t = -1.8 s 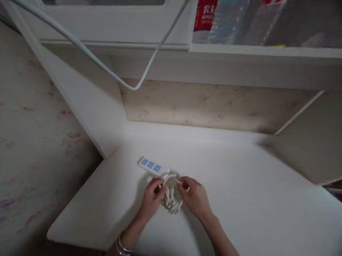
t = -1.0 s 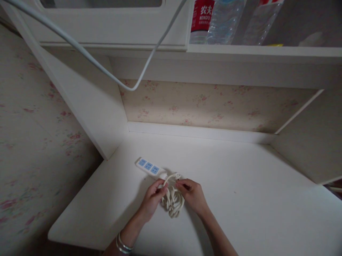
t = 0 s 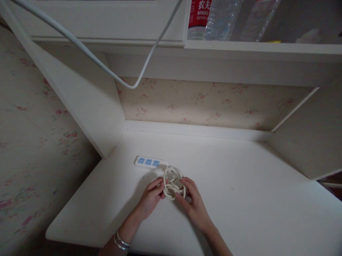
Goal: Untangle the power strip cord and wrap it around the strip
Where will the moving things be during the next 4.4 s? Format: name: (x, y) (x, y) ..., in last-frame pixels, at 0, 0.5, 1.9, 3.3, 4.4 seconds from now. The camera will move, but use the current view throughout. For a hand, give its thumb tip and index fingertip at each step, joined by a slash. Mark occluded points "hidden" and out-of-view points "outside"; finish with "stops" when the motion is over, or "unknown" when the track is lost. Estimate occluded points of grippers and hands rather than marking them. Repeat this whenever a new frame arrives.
white power strip with cord: (168, 176) (174, 182) (177, 179) stops
left hand: (166, 183)/(170, 185) (166, 184)/(169, 181) (170, 184)/(174, 180) (170, 182)/(174, 177) (169, 180)/(175, 181)
right hand: (179, 196)/(179, 182) (188, 176)/(185, 173) (184, 189)/(182, 180) (190, 187)/(187, 185) (189, 185)/(185, 183)

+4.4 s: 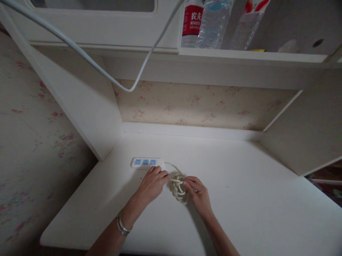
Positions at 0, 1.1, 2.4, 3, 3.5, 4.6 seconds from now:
left hand: (166, 180)/(171, 181) (176, 187)/(175, 178) (168, 169)/(170, 172) (168, 186)/(172, 187) (169, 183)/(168, 176) (167, 181)/(170, 178)
right hand: (185, 184)/(182, 182) (183, 187)/(179, 183) (194, 178)/(192, 178) (194, 177)/(195, 176) (190, 173)/(189, 172) (186, 175)/(183, 173)

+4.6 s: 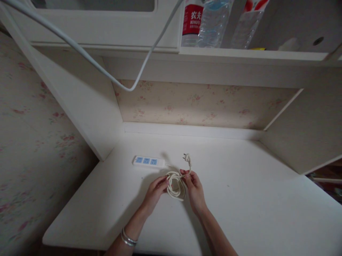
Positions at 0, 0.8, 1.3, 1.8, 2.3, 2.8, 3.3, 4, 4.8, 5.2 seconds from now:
white power strip with cord: (172, 178) (172, 178) (169, 178) (171, 177) (171, 178) (169, 177) (169, 174) (166, 171) (184, 175) (188, 177)
left hand: (169, 180)/(171, 177) (166, 182)/(167, 175) (166, 182)/(170, 175) (168, 179)/(170, 174) (173, 183)/(172, 175) (169, 178)/(169, 178) (168, 176)/(166, 183) (159, 172)/(158, 170) (179, 189)/(186, 184) (187, 202)/(197, 193)
right hand: (187, 174)/(184, 172) (194, 181)/(191, 177) (181, 179)/(176, 178) (183, 183)/(181, 173) (176, 181)/(175, 180) (171, 187)/(174, 179) (178, 174)/(177, 180) (178, 185)/(171, 175) (220, 165)/(215, 168) (215, 167)/(213, 170)

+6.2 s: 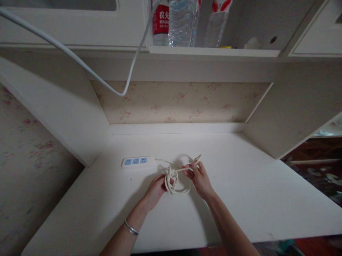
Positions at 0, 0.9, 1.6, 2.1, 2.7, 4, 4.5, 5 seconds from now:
white power strip with cord: (170, 176) (164, 176) (164, 175) (163, 175) (162, 174) (162, 177) (161, 169) (164, 173)
left hand: (169, 178)/(172, 179) (164, 175)/(168, 178) (162, 174)/(165, 175) (163, 175)/(166, 176) (159, 172)/(164, 173) (158, 172)/(158, 179) (160, 174)/(160, 181) (163, 175)/(164, 182)
right hand: (194, 163)/(193, 165) (178, 168)/(177, 169) (182, 166)/(180, 167) (177, 167)/(175, 168) (177, 174)/(177, 173) (170, 174)/(171, 175) (160, 178)/(159, 183) (175, 167)/(172, 174)

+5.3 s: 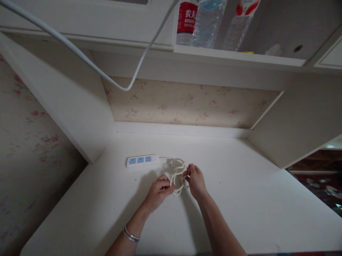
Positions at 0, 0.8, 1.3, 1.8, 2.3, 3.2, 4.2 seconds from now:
left hand: (176, 186)/(173, 194) (166, 183)/(172, 187) (180, 182)/(182, 176) (171, 189)/(175, 189) (155, 185)/(156, 185) (150, 181)/(146, 180) (164, 189)/(167, 191)
right hand: (190, 163)/(188, 169) (183, 167)/(182, 171) (178, 167)/(176, 171) (186, 163)/(185, 171) (192, 164)/(192, 171) (189, 170)/(187, 174) (183, 179)/(181, 179)

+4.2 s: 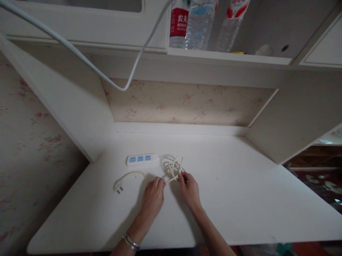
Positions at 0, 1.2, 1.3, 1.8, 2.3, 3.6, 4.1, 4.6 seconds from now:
white power strip with cord: (172, 168) (162, 167) (162, 168) (162, 168) (161, 169) (159, 172) stops
left hand: (163, 185)/(166, 187) (159, 177)/(162, 179) (161, 177)/(162, 178) (161, 180)/(163, 179) (161, 178)/(163, 176) (152, 174)/(154, 176) (155, 174)/(155, 173) (152, 173)/(153, 171)
right hand: (181, 175)/(179, 176) (167, 187)/(159, 180) (167, 188)/(158, 181) (168, 183)/(162, 179) (170, 181)/(167, 178) (174, 184)/(180, 192) (186, 189)/(196, 193) (188, 186)/(195, 193)

